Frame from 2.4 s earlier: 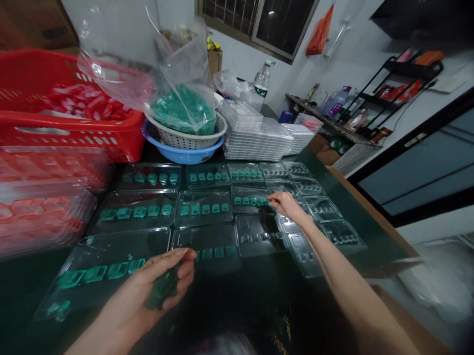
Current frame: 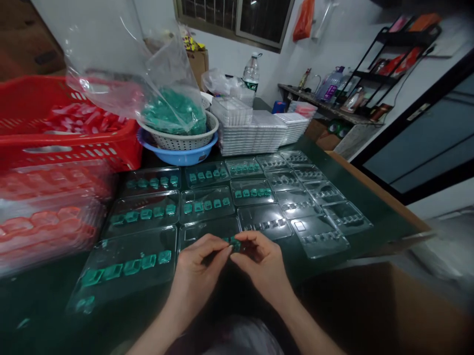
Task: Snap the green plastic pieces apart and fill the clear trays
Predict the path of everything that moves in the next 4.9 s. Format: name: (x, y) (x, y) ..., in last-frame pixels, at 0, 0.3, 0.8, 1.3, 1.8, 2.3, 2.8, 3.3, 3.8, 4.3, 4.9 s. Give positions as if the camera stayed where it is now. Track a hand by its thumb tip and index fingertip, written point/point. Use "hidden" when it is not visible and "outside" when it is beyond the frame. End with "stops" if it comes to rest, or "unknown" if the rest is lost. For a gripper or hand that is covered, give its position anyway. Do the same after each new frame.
handful of green plastic pieces: hidden hidden hidden hidden hidden (179, 255) (200, 268) (221, 280) (205, 273) (197, 270) (214, 274)
green plastic piece: (235, 245) (236, 250) (237, 258) (235, 253) (245, 256) (267, 230) (244, 245) (243, 251) (255, 229) (249, 232) hidden
left hand: (233, 251)/(235, 252) (233, 251)/(236, 258) (233, 254)/(235, 262) (228, 247)/(225, 257) (240, 249)/(237, 265) (199, 225)/(195, 242) (236, 249)/(240, 250) (240, 249)/(239, 261) (220, 244)/(228, 248) (205, 236)/(218, 242) (211, 231)/(227, 245)
right hand: (233, 257)/(237, 238) (246, 249)/(238, 239) (242, 261)/(242, 258) (247, 256)/(244, 242) (255, 259)/(253, 254) (270, 233)/(271, 228) (251, 247)/(252, 240) (247, 260)/(245, 247) (259, 233)/(257, 228) (250, 229)/(252, 233) (228, 262)/(212, 257)

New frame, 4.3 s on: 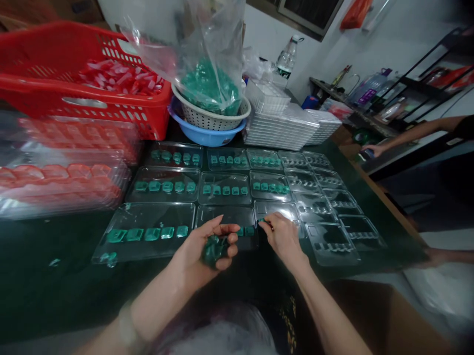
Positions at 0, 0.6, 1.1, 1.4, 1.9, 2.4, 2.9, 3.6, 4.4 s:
handful of green plastic pieces: (215, 249) (231, 257) (236, 254) (238, 262) (236, 265) (236, 268) (241, 262) (243, 254) (239, 244)
green plastic piece: hidden hidden hidden hidden (255, 244) (255, 243) (257, 245) (278, 218) (274, 222)
left hand: (226, 219)/(237, 228) (232, 215)/(246, 232) (239, 220)/(254, 233) (243, 220)/(261, 233) (257, 239)/(256, 246) (256, 240)/(254, 247) (259, 235)/(261, 247) (256, 233)/(261, 238) (236, 219)/(252, 223)
right hand: (264, 222)/(265, 225) (247, 249)/(233, 241) (259, 240)/(254, 241) (252, 250)/(245, 254) (262, 247)/(260, 248) (258, 243)/(259, 245) (267, 253)/(264, 239) (280, 223)/(281, 217) (269, 241)/(263, 228)

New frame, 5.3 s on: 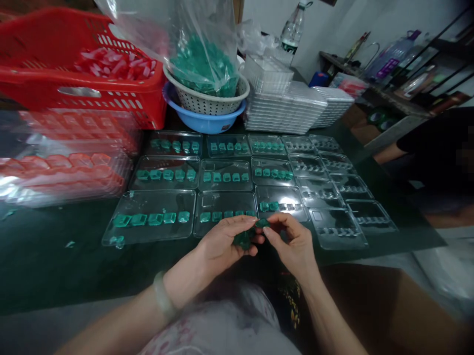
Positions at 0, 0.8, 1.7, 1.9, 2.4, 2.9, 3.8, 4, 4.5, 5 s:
handful of green plastic pieces: (244, 239) (245, 250) hidden hidden hidden (235, 237) (254, 242) (256, 243) (251, 235) (241, 235)
green plastic piece: (261, 223) (268, 231) (270, 227) (269, 231) (284, 218) (282, 206) (270, 226) (273, 228) (285, 207) (282, 208)
left hand: (256, 222)/(259, 224) (264, 229)/(263, 239) (267, 233)/(271, 234) (268, 240)/(276, 243) (270, 231)/(274, 228) (248, 219)/(257, 222) (271, 221)/(272, 229) (274, 224)/(271, 230) (260, 219)/(271, 219) (250, 217)/(260, 220)
right hand: (267, 229)/(269, 223) (273, 240)/(271, 229) (272, 235)/(272, 228) (272, 237)/(270, 231) (285, 223)/(287, 219) (285, 207)/(282, 204) (274, 232)/(273, 226) (274, 235)/(273, 229) (291, 210)/(289, 207) (287, 208)/(282, 206)

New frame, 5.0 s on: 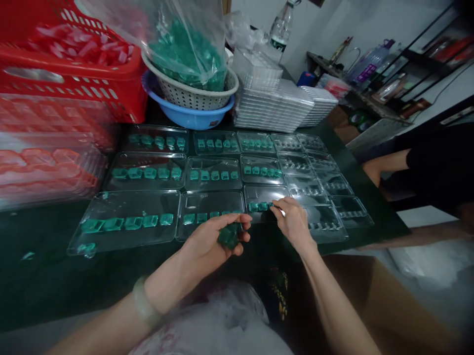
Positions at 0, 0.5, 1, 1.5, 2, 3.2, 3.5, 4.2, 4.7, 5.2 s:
handful of green plastic pieces: (230, 236) (233, 229) (239, 229) (242, 233) (243, 233) (237, 227) (237, 224) (240, 222) stops
green plastic piece: hidden hidden hidden hidden (279, 230) (281, 201) stops
green plastic piece: hidden hidden hidden hidden hidden hidden hidden (255, 226) (262, 234) (290, 200)
left hand: (239, 217)/(249, 219) (231, 205)/(251, 207) (234, 202)/(254, 209) (247, 219)/(254, 216) (253, 220)/(259, 217) (237, 205)/(252, 209) (229, 198)/(250, 206) (240, 205)/(253, 210) (265, 231)/(263, 229) (259, 224)/(261, 224)
right hand: (276, 206)/(271, 204) (276, 213)/(273, 198) (251, 239)/(249, 232) (264, 238)/(262, 233) (279, 232)/(282, 220) (283, 201)/(278, 202) (270, 215)/(268, 202) (255, 234)/(257, 224) (266, 244)/(266, 231) (292, 199)/(290, 195)

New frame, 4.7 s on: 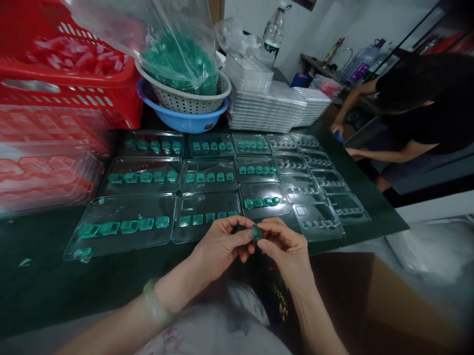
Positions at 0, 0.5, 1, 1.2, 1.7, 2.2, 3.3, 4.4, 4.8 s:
handful of green plastic pieces: (235, 222) (237, 222) (238, 221) (235, 222) (250, 227) hidden hidden hidden hidden
green plastic piece: (256, 234) (286, 199) stops
green plastic piece: hidden hidden hidden hidden (266, 229) (271, 246) (277, 247) (305, 223) (311, 221)
left hand: (259, 230)/(257, 228) (252, 224)/(255, 223) (233, 203)/(249, 204) (228, 200)/(247, 202) (253, 214)/(263, 218) (271, 241)/(267, 251) (279, 245)/(275, 250) (284, 242)/(280, 247) (292, 233)/(290, 236)
right hand: (260, 243)/(260, 230) (287, 199)/(286, 195) (285, 201)/(282, 195) (282, 209)/(283, 196) (270, 237)/(266, 228) (271, 256)/(274, 246) (283, 257)/(280, 245) (310, 222)/(304, 222) (315, 223)/(310, 221)

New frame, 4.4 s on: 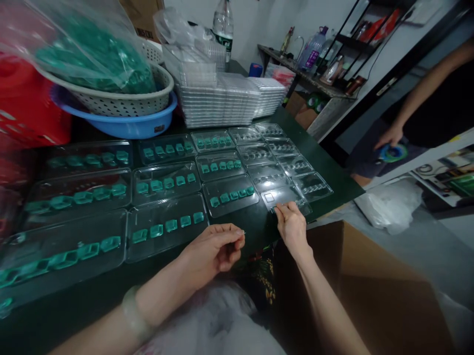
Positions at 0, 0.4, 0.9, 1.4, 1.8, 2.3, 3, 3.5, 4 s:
green plastic piece: (274, 210) (278, 208) (262, 231) (268, 241) (263, 235) (280, 220) (274, 210) stops
green plastic piece: hidden hidden hidden hidden hidden (248, 231) (239, 229) (248, 230) (264, 227)
left hand: (244, 235)/(241, 241) (251, 224)/(250, 228) (263, 223)/(262, 229) (269, 233)/(268, 240) (265, 229)/(260, 233) (259, 222)/(262, 225) (238, 206)/(252, 213) (246, 210)/(257, 213) (266, 225)/(267, 231)
right hand: (277, 209)/(273, 210) (281, 208)/(277, 207) (268, 230)/(265, 227) (274, 238)/(275, 231) (272, 238)/(269, 227) (282, 226)/(279, 218) (277, 212)/(276, 199) (253, 236)/(247, 225) (267, 236)/(262, 221)

